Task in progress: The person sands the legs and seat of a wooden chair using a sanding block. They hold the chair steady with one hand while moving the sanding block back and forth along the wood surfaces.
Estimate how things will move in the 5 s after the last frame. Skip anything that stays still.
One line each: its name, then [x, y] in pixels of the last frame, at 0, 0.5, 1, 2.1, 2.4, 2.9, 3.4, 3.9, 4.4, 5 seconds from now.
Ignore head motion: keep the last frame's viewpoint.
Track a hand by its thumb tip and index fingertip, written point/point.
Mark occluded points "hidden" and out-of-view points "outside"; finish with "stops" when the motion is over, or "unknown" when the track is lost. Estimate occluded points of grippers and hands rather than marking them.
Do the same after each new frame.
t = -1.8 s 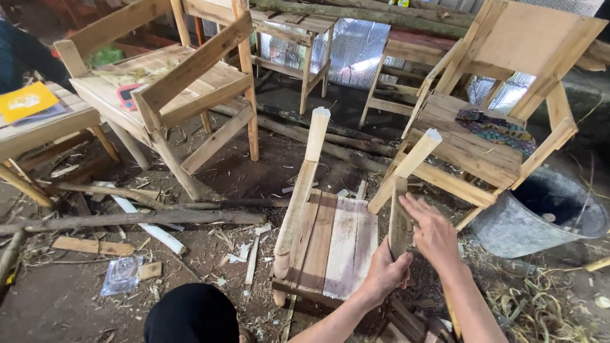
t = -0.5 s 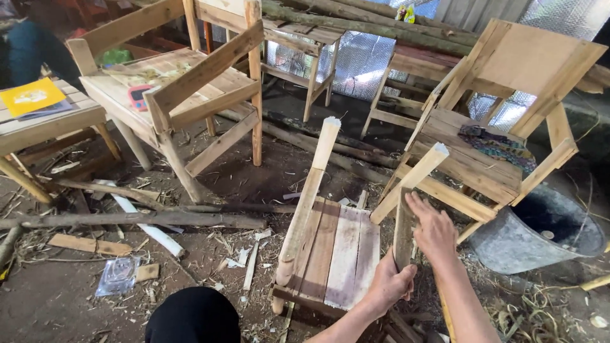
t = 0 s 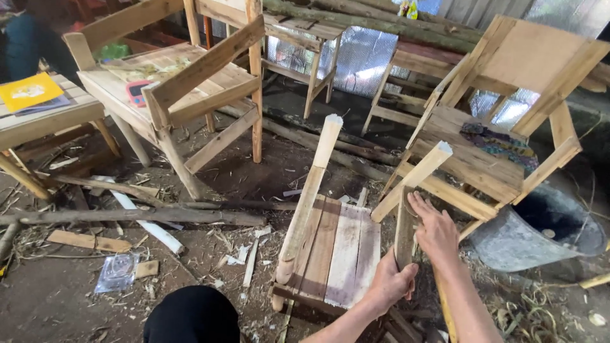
brown sandpaper piece: [410, 204] [405, 223] [403, 220] [407, 203] [438, 238] [470, 263] [466, 269] [462, 266] [456, 267] [392, 267]
left hand: [414, 268]/[411, 248] [413, 268]/[409, 246] [411, 265]/[408, 248] [413, 269]/[412, 255] [413, 270]/[410, 251] [398, 228]/[408, 224] [401, 215]/[404, 216] [414, 238]/[400, 207] [396, 202]/[396, 205] [390, 206]/[391, 210]
right hand: [429, 224]/[410, 197] [428, 239]/[407, 211] [421, 236]/[403, 210] [425, 221]/[407, 200] [443, 251]/[433, 229] [470, 266]/[462, 251] [467, 279]/[461, 257] [464, 278]/[457, 258] [462, 280]/[452, 258] [410, 288]/[392, 259]

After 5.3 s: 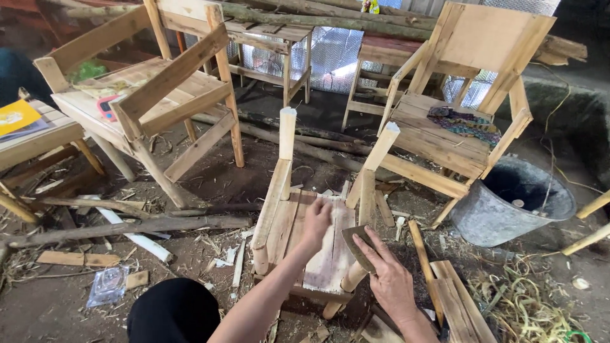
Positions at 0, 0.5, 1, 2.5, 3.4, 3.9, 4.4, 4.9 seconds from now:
left hand: [330, 205]/[333, 205] [352, 193]/[354, 188] [357, 192]/[354, 192] [342, 218]/[344, 214] [359, 198]/[359, 203] [357, 208]/[359, 211] [354, 203]/[357, 199] [349, 206]/[352, 209]

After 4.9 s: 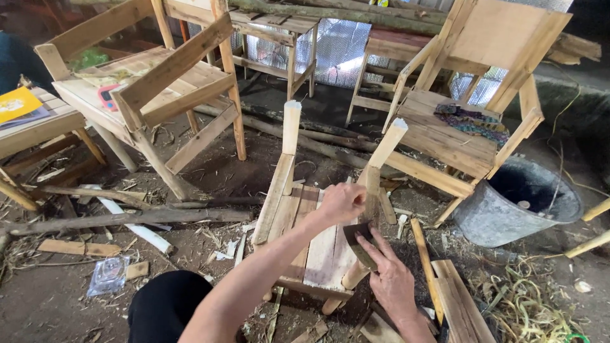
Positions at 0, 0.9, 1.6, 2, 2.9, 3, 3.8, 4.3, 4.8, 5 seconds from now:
brown sandpaper piece: [357, 239] [363, 202] [357, 208] [361, 206] [362, 209] [360, 210] [358, 220] [369, 192] [368, 188] [362, 224]
left hand: [353, 203]/[356, 205] [378, 252]/[376, 248] [376, 252]/[377, 246] [377, 252]/[377, 249] [379, 250]/[374, 244] [378, 252]/[378, 246] [381, 250]/[376, 251] stops
right hand: [371, 263]/[360, 237] [392, 199]/[352, 194] [393, 210]/[346, 198] [394, 209]/[356, 194] [391, 213]/[367, 192] [392, 207]/[361, 190] [390, 224]/[355, 204] [396, 195]/[365, 181] [388, 193]/[368, 175] [388, 222]/[373, 213]

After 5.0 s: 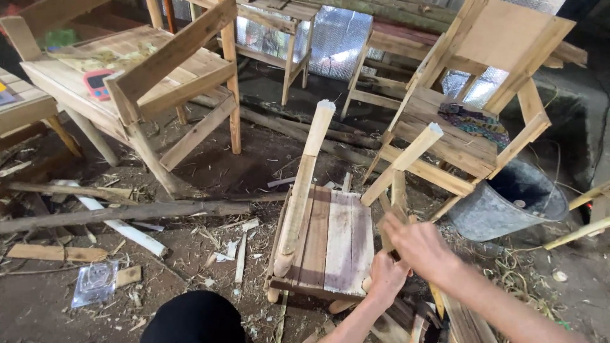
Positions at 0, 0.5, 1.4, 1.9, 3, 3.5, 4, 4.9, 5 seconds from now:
brown sandpaper piece: [388, 231] [389, 226] [395, 198] [394, 197] [390, 216] [391, 200] [389, 197] [460, 245] [460, 247]
left hand: [415, 258]/[409, 259] [420, 259]/[405, 250] [418, 262]/[414, 263] [416, 261]/[412, 262] [415, 259]/[408, 258] [412, 261]/[410, 259] [409, 265]/[405, 260] [410, 167]/[408, 180] [416, 175]/[385, 170]
right hand: [417, 229]/[400, 219] [417, 231]/[395, 214] [430, 208]/[401, 188] [418, 206]/[397, 181] [416, 220]/[390, 195] [419, 205]/[387, 185] [410, 205]/[388, 184] [458, 261]/[449, 255] [456, 263]/[449, 253]

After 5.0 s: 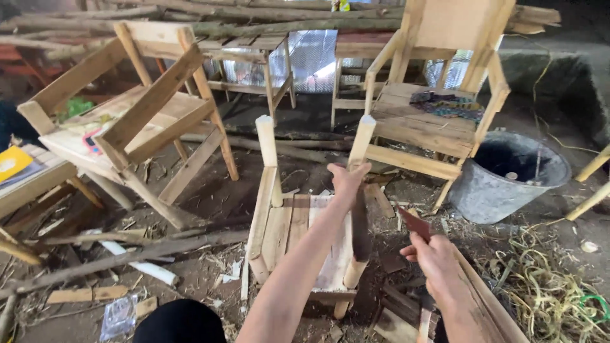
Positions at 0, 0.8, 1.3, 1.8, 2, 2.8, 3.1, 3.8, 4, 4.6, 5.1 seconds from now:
brown sandpaper piece: [417, 225] [406, 235] [407, 237] [408, 238] [410, 239] [409, 243] [410, 243] [409, 244] [410, 244] [407, 240] [403, 238]
left hand: [367, 166]/[343, 167] [366, 160]/[348, 171] [359, 177]/[352, 162] [360, 167]/[357, 162] [356, 168]/[354, 163] [371, 256]/[372, 243] [361, 233]/[372, 244] [367, 241]/[363, 238] [367, 243]/[360, 235] [370, 240]/[357, 217] [363, 193]/[359, 180]
right hand: [414, 240]/[410, 232] [406, 245]/[407, 235] [408, 247]/[403, 253] [410, 249]/[404, 239] [410, 249]/[406, 246] [410, 255]/[404, 244] [411, 256]/[406, 244] [407, 256]/[405, 255] [410, 256]/[408, 248] [409, 252]/[400, 226] [399, 244]/[393, 226]

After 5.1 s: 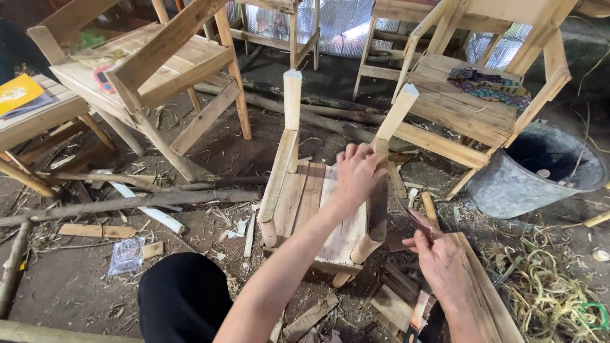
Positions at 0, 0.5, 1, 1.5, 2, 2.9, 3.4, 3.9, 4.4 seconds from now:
brown sandpaper piece: [423, 225] [424, 225] [424, 223] [430, 222] [432, 226] [431, 224] [427, 223] [382, 200] [413, 185]
left hand: [384, 171]/[383, 156] [372, 163]/[381, 148] [382, 156]/[384, 154] [382, 154]/[383, 150] [383, 171]/[388, 165] [388, 151]/[391, 158] [391, 176]/[389, 170] [358, 178]/[372, 163] [389, 145]/[378, 140]
right hand: [418, 231]/[414, 210] [422, 238]/[416, 214] [422, 235]/[417, 213] [429, 236]/[423, 209] [426, 235]/[422, 217] [421, 232]/[420, 209] [418, 232]/[424, 212] [398, 218]/[390, 193] [405, 198]/[400, 197]

